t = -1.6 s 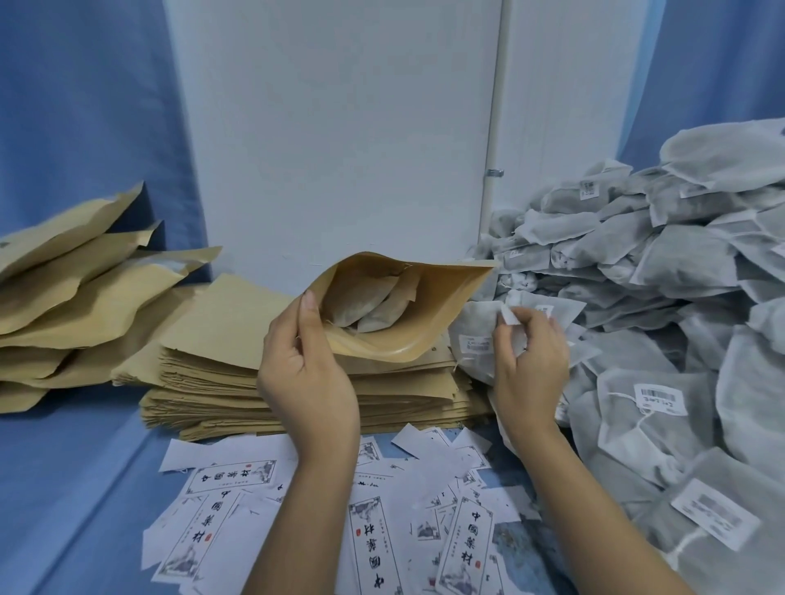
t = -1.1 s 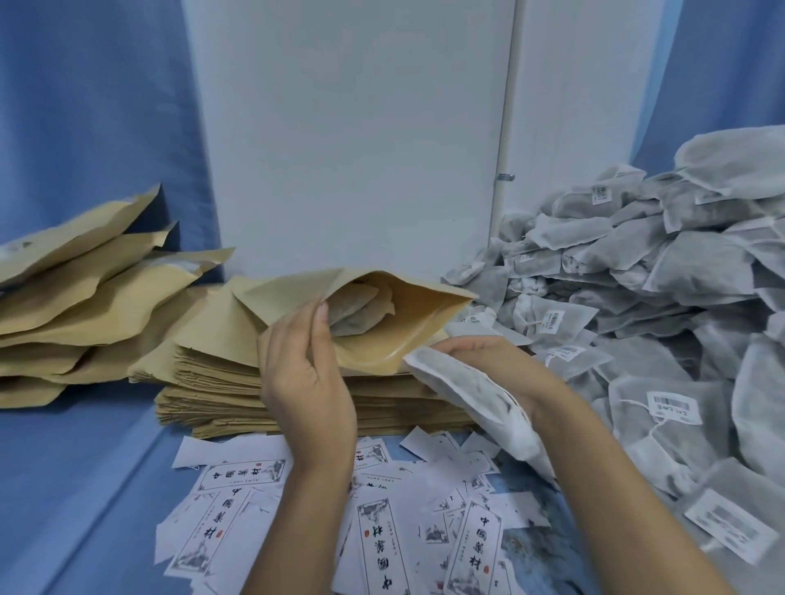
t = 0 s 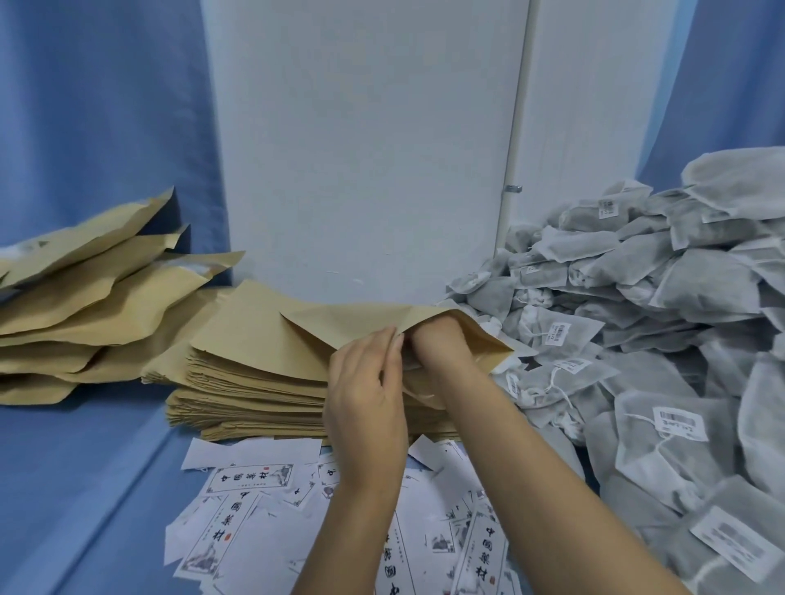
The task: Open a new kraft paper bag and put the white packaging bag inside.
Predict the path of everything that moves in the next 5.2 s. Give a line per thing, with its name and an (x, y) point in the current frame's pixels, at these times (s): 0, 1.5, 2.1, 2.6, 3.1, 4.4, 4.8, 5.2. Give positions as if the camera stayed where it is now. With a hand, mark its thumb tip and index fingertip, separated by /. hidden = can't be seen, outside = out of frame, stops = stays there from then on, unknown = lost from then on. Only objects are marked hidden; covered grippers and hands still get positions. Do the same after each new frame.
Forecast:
kraft paper bag: (380, 337) (404, 344) (384, 338) (393, 337) (396, 338) (389, 345) (393, 347) (399, 349)
printed white label card: hidden hidden (413, 341) (402, 363) hidden hidden hidden hidden
left hand: (397, 339)/(397, 327) (373, 333)/(380, 334) (365, 331)/(369, 334) (354, 331)/(364, 338) (355, 332)/(362, 337) (352, 355)/(353, 388) (360, 369)/(349, 389) (354, 367)/(344, 381)
right hand: (421, 315)/(413, 312) (417, 445)/(415, 439) (440, 336)/(438, 333) (420, 357)/(409, 350) (402, 356)/(386, 357) (357, 378)/(358, 389) (379, 375)/(377, 387) (388, 367)/(386, 384)

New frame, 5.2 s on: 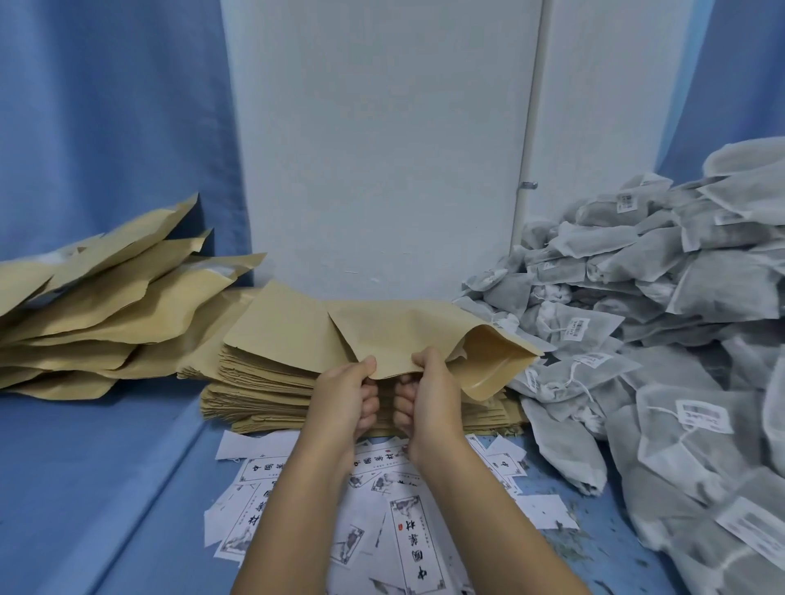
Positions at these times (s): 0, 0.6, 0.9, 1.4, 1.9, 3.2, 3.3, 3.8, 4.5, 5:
kraft paper bag: (420, 343) (421, 344) (418, 343) (392, 345) (393, 348) (350, 337) (350, 338) (335, 334) (326, 330) (328, 332)
left hand: (376, 362)/(368, 375) (387, 347)/(399, 382) (377, 368)/(383, 373) (376, 369)/(382, 385) (377, 363)/(379, 371) (373, 365)/(371, 382) (368, 366)/(363, 381) (381, 373)/(374, 391) (380, 382)/(380, 398) (367, 372)/(371, 391)
right hand: (409, 361)/(407, 378) (407, 364)/(407, 382) (405, 371)/(407, 385) (386, 373)/(379, 390) (401, 374)/(400, 382) (401, 374)/(407, 389) (402, 381)/(413, 391) (397, 388)/(408, 394) (387, 384)/(386, 398) (394, 374)/(394, 393)

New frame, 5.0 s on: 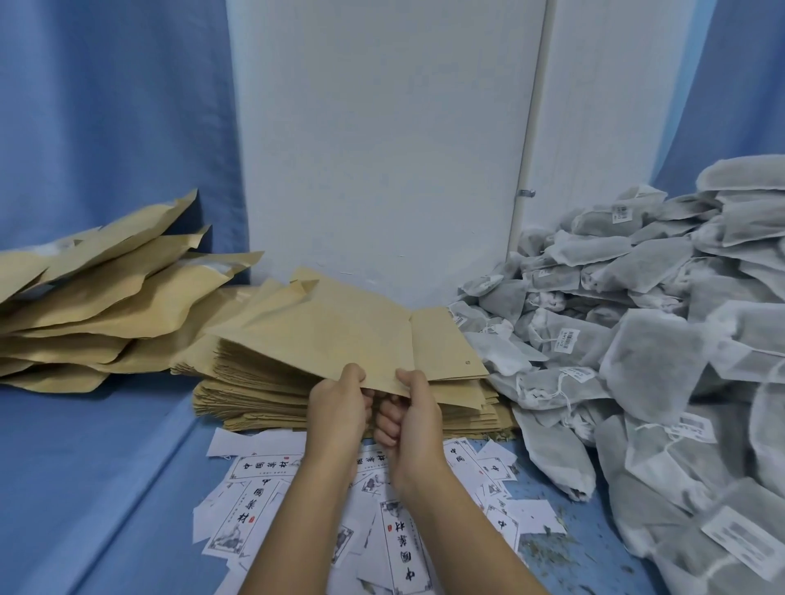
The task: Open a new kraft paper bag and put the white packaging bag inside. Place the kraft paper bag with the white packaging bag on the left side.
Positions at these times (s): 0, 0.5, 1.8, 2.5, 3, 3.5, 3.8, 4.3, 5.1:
kraft paper bag: (325, 331) (355, 343) (324, 336) (139, 194) (24, 253) stops
kraft paper bag: hidden hidden hidden (384, 341) (384, 341) (384, 341) (384, 341) (336, 316) (325, 338)
left hand: (362, 373)/(366, 392) (375, 383)/(378, 407) (315, 365)/(316, 357) (119, 221)/(112, 211) (103, 266)/(117, 261) (238, 311)/(248, 292) (249, 344)/(260, 325) (306, 371)/(336, 394) (289, 347)/(292, 302)
right hand: (389, 376)/(388, 394) (389, 385)/(396, 401) (367, 382)/(365, 385) (206, 247)/(207, 230) (184, 262)/(189, 259) (309, 356)/(327, 347) (315, 394)/(332, 366) (359, 354)/(364, 377) (389, 393)/(359, 358)

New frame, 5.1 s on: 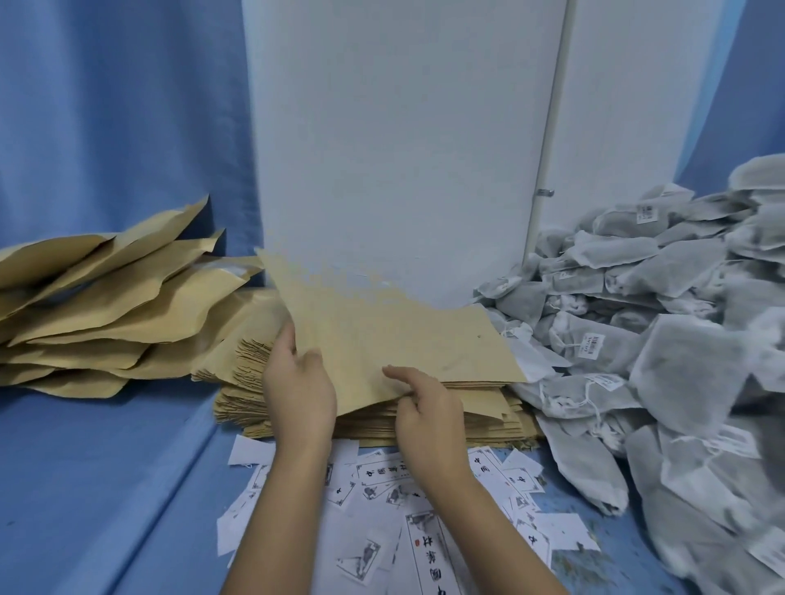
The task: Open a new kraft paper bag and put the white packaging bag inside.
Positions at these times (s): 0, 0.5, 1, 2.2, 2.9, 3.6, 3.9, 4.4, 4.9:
kraft paper bag: (343, 343) (380, 345) (380, 345) (408, 350) (433, 272) (383, 343) (385, 347) (402, 351) (443, 347)
left hand: (310, 354)/(312, 308) (410, 378)/(427, 352) (399, 384)/(413, 344) (359, 403)/(382, 350) (388, 337)/(396, 357) (345, 372)/(346, 362) (323, 336)/(325, 312) (378, 336)/(384, 309) (391, 333)/(386, 307)
right hand: (411, 401)/(380, 365) (421, 385)/(418, 378) (412, 397)/(423, 391) (438, 379)/(431, 376) (414, 378)/(381, 337) (442, 369)/(442, 329) (454, 374)/(453, 329) (469, 329)/(464, 328) (561, 399)/(574, 378)

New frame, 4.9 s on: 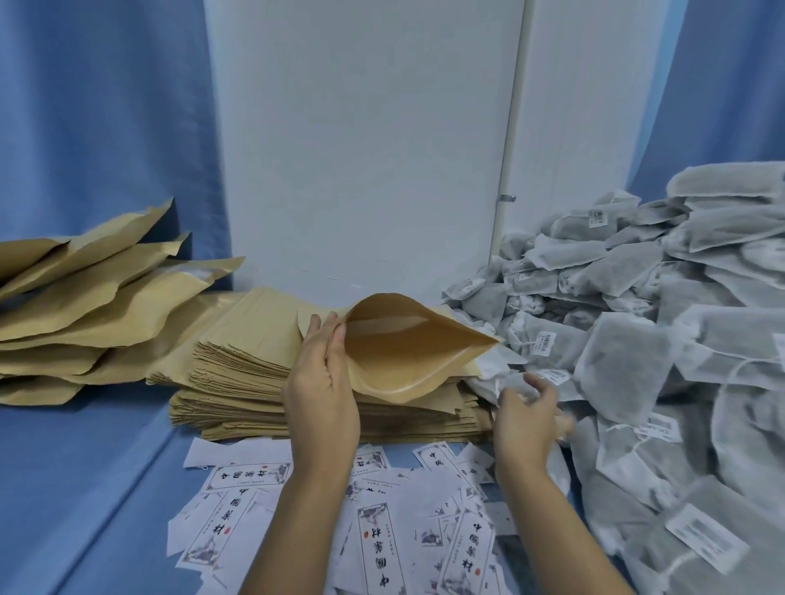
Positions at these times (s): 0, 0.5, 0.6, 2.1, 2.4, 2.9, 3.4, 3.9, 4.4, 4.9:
kraft paper bag: (399, 346) (420, 348) (419, 346) (384, 347) (413, 349) (438, 336) (461, 340) (458, 338) (445, 318) (413, 310)
white fabric sachet: (534, 386) (533, 389) (534, 387) (406, 359) (430, 356) (439, 333) (462, 336) (458, 334) (446, 312) (408, 300)
white fabric sachet: (626, 364) (626, 364) (626, 364) (626, 364) (626, 364) (640, 397) (568, 383) (550, 382) (540, 359) (548, 351)
left hand: (340, 332)/(337, 307) (352, 331)/(346, 308) (349, 330)/(346, 309) (362, 343)/(358, 320) (391, 347)/(385, 323) (383, 322)/(380, 306) (399, 325)/(396, 310) (394, 320)/(394, 309) (380, 300)/(384, 291) (348, 291)/(344, 281)
right hand: (511, 393)/(524, 373) (511, 396)/(527, 372) (531, 391)/(537, 369) (434, 352)/(423, 341) (407, 372)/(406, 398) (563, 365)/(555, 342) (570, 402)/(597, 359) (543, 387)/(579, 374) (541, 357)/(577, 355) (541, 363)/(540, 342)

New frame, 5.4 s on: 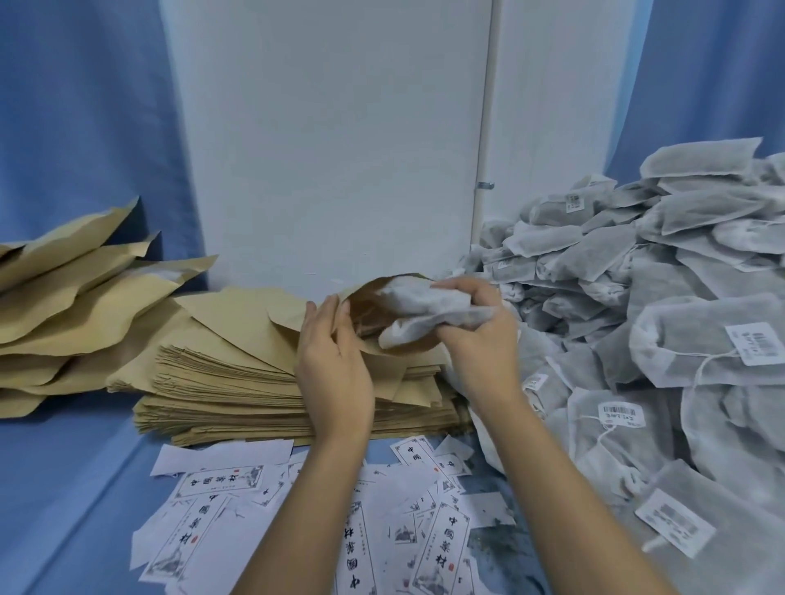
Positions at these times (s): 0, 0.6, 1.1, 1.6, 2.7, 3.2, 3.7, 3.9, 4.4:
kraft paper bag: (362, 319) (376, 327) (386, 325) (396, 320) (393, 320) (379, 327) (371, 335) (378, 335) (367, 340)
white fabric sachet: (427, 310) (388, 335) (387, 327) (385, 317) (379, 319) hidden hidden hidden hidden
white fabric sachet: hidden (488, 363) (488, 363) (471, 359) (481, 369) (400, 331) hidden hidden hidden
left hand: (341, 307)/(337, 293) (363, 314)/(357, 299) (364, 321)/(358, 305) (348, 299)/(352, 291) (337, 297)/(344, 293) (352, 320)/(355, 308) (355, 338)/(356, 321) (348, 336)/(356, 323) (329, 348)/(330, 334)
right hand: (439, 328)/(438, 288) (388, 333)/(383, 316) (390, 338)/(366, 343) (476, 384)/(476, 371) (507, 358)/(484, 359) (414, 322)/(397, 316) (383, 323)/(373, 328) (393, 323)/(376, 335) (371, 333)/(370, 356)

